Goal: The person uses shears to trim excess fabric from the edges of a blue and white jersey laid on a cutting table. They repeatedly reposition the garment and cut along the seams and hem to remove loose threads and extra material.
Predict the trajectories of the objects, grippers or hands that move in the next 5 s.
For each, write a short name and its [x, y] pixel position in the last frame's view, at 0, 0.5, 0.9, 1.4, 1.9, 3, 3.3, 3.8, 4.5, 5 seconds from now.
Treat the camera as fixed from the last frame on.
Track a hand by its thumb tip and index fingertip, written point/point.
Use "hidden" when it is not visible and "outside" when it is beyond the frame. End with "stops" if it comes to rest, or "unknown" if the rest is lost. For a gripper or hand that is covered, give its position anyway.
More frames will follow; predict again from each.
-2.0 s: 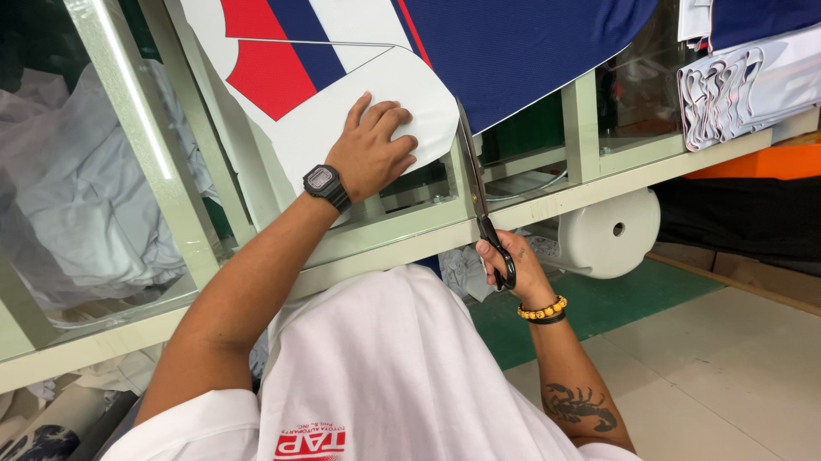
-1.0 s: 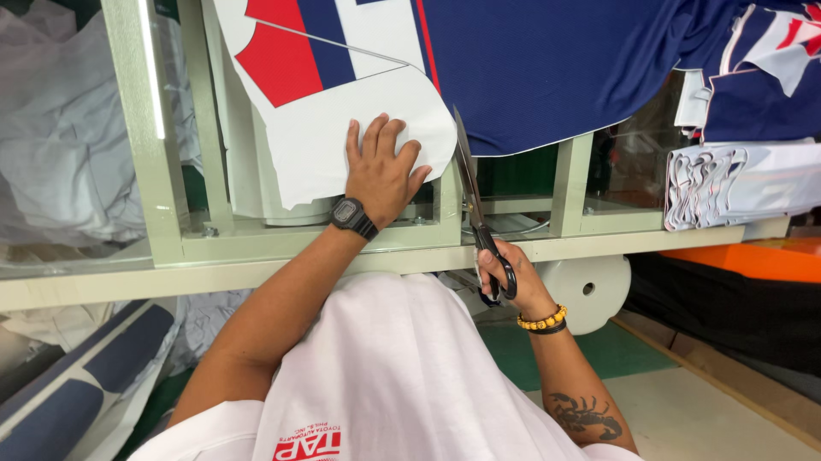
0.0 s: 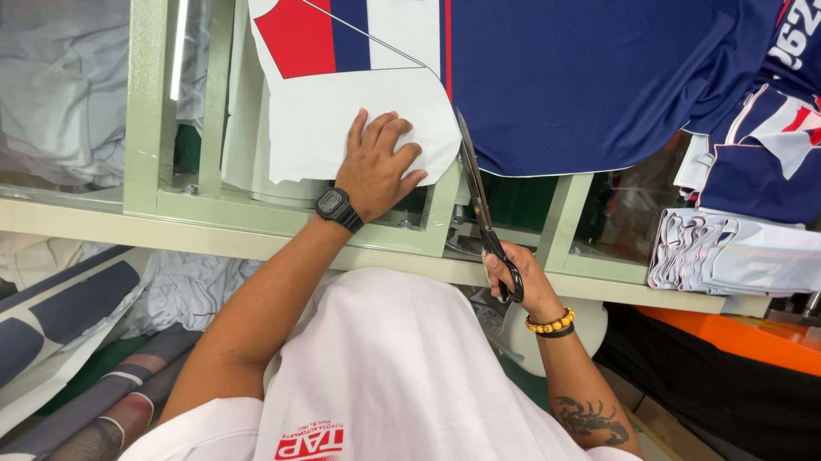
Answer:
black-handled shears: [482, 215] [487, 217] [490, 216] [490, 196] [496, 192] [504, 156] [512, 149] [510, 137] [502, 120] [510, 116]
right hand: [485, 255]/[489, 270] [488, 256]/[492, 268] [493, 256]/[499, 269] [496, 236]/[500, 250] [500, 229]/[510, 243] [519, 198]/[529, 206] [529, 189]/[542, 194] [538, 172]/[545, 181] [528, 155]/[541, 163] [538, 153]/[551, 157]

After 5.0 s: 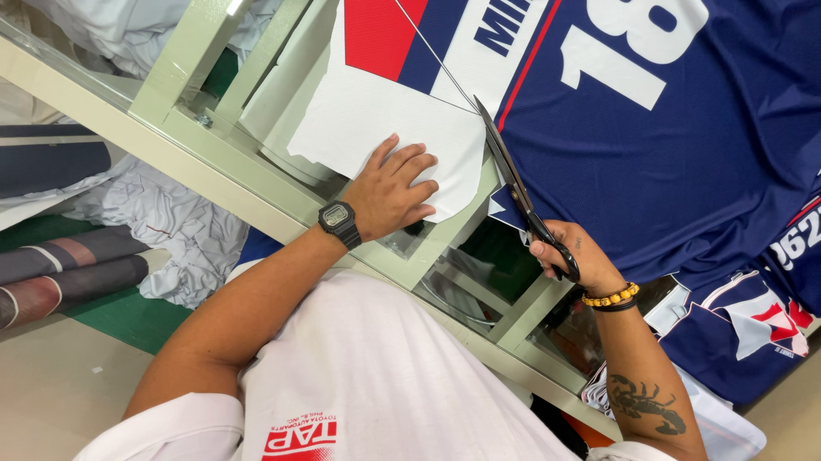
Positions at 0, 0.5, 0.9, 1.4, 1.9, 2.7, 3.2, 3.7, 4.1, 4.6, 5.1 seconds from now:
black-handled shears: [521, 199] [544, 224] [639, 185] [492, 306] [462, 259] [455, 198] [455, 190] [450, 191] [448, 190] [440, 159] [436, 159]
navy, red and white number 18 jersey: [654, 100] [654, 100] [722, 46] [677, 168] [629, 178] [548, 122] stops
white fabric offcut: [382, 131] [382, 131] [397, 139] outside [365, 32] [360, 52] stops
left hand: [430, 213]/[430, 190] [431, 210]/[429, 186] outside [557, 20]/outside [367, 126]/[349, 57] [364, 143]/[340, 76] [366, 143]/[342, 75] [365, 140]/[341, 74] stops
right hand: [530, 244]/[538, 252] [597, 288]/[577, 284] [593, 210]/[643, 216] [444, 324]/[488, 329] [453, 312]/[461, 304] [462, 241]/[461, 251] [462, 234]/[463, 246] [454, 232]/[461, 249] [452, 229]/[455, 245] [445, 199]/[449, 220] [439, 196]/[441, 218]

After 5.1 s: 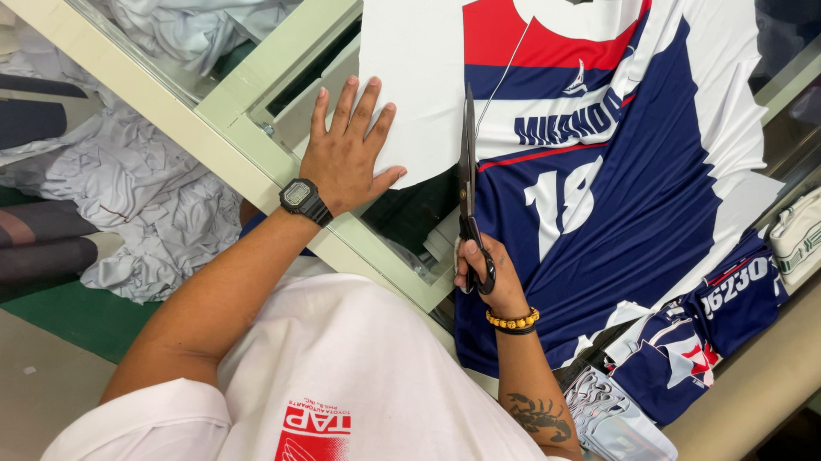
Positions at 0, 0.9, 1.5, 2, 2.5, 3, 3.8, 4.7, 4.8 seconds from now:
black-handled shears: [467, 202] [469, 180] [471, 151] [475, 130] [474, 122] [483, 143] [450, 317] [229, 158] [227, 153]
white fabric offcut: [413, 83] [413, 83] [413, 83] [413, 83] [413, 83] [391, 105] hidden hidden hidden
left hand: [401, 171]/[389, 106] [402, 172]/[389, 107] [401, 174]/[390, 108] [404, 176]/[391, 111] [403, 176]/[390, 110] [367, 157]/[363, 145] [303, 60]/[341, 16] [234, 64]/[270, 49] [235, 64]/[273, 49]
right hand: [468, 238]/[461, 256] [466, 216]/[465, 239] [473, 188]/[469, 212] [486, 164]/[472, 189] [485, 158]/[475, 186] [471, 192]/[473, 210] [384, 342]/[424, 341] [162, 199]/[169, 216] [163, 191]/[171, 212]

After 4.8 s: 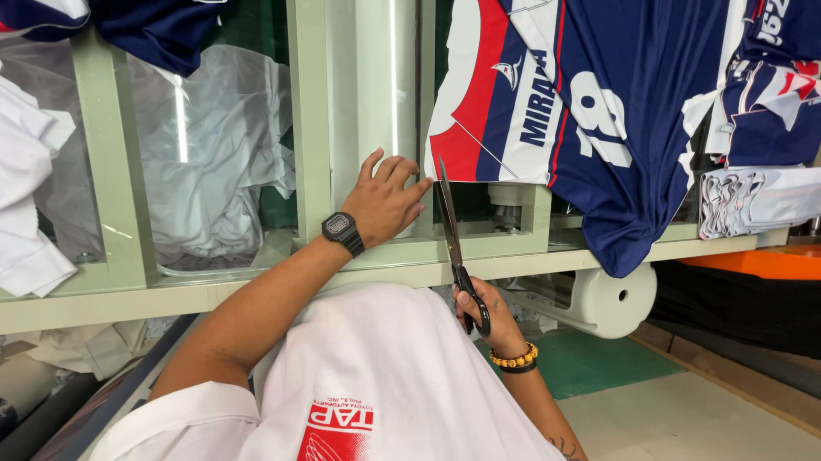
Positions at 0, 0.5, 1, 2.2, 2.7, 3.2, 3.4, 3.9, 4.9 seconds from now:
black-handled shears: [454, 250] [452, 247] [454, 245] [453, 238] [448, 227] [444, 227] [445, 224] [465, 238] [630, 170]
navy, red and white number 18 jersey: [603, 100] [603, 100] [603, 100] [603, 100] [603, 100] [603, 100] [603, 100] [603, 100] [630, 66]
left hand: [419, 207]/[428, 182] [429, 185]/[426, 176] [427, 178]/[423, 178] [427, 180]/[418, 182] [424, 183]/[416, 182] [424, 183]/[415, 182] [423, 182]/[416, 182] [389, 226]/[380, 218] [463, 258]/[458, 220]
right hand: [460, 293]/[457, 299] [466, 291]/[453, 299] [465, 287]/[455, 296] [467, 280]/[461, 296] [455, 264]/[454, 283] [448, 264]/[451, 285] [455, 261]/[449, 279] [471, 287]/[465, 287] [609, 209]/[640, 189]

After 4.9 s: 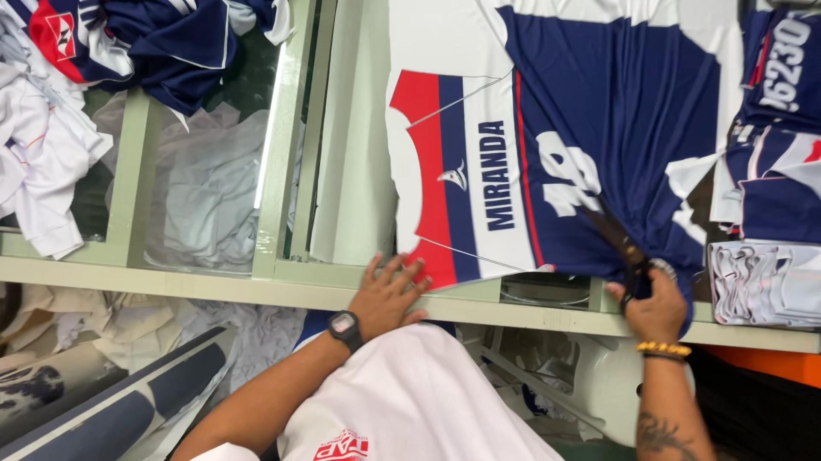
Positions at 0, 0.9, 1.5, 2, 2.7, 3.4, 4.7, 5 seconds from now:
black-handled shears: [629, 250] [539, 288] [503, 239] [495, 376] [483, 337] [494, 340] [500, 320] [503, 322]
navy, red and white number 18 jersey: [577, 147] [608, 147] [486, 125] [484, 182] [469, 232] stops
left hand: [428, 306]/[429, 271] [464, 96]/[462, 55] [314, 137]/[282, 97] [441, 268]/[440, 260] [449, 267]/[447, 264] [445, 270]/[444, 265] [441, 270]/[435, 268] [440, 271]/[434, 269]
right hand: [607, 287]/[642, 270] [518, 321]/[562, 315] [496, 280]/[529, 251] [490, 426]/[484, 427] [484, 383]/[479, 386] [494, 381]/[498, 390] [516, 359]/[522, 370] [517, 359]/[526, 369]

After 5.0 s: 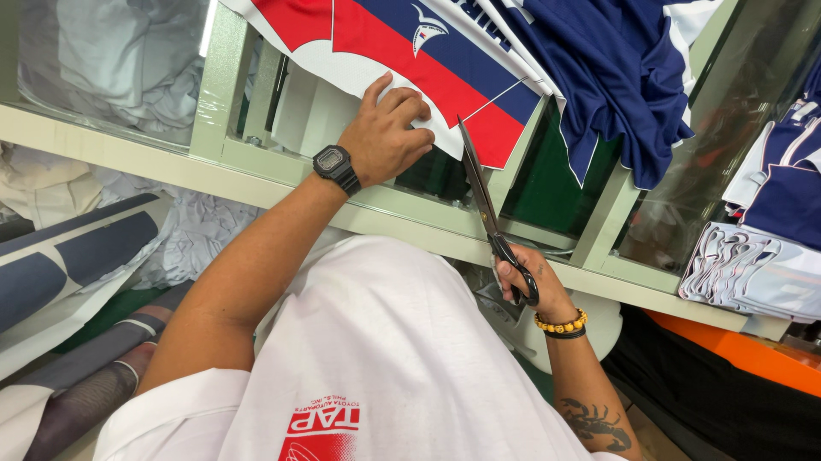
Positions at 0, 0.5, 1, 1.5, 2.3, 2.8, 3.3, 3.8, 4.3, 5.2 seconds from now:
black-handled shears: [489, 220] [495, 218] [493, 218] [492, 219] [487, 203] [488, 207] [444, 280] [373, 212] [375, 201] [387, 193]
left hand: [426, 149]/[421, 145] [425, 150]/[421, 144] [422, 149]/[420, 143] [424, 151]/[421, 145] [426, 150]/[422, 145] [424, 151]/[421, 145] [417, 153]/[422, 145] [428, 135]/[435, 130] [427, 130]/[432, 125] [421, 124]/[425, 118]
right hand: [498, 261]/[502, 274] [502, 260]/[509, 269] [504, 261]/[509, 266] [509, 264]/[508, 271] [504, 243]/[505, 255] [506, 251]/[498, 258] [449, 336]/[425, 333] [347, 242]/[317, 247] [346, 227]/[319, 231] [362, 218]/[330, 226]

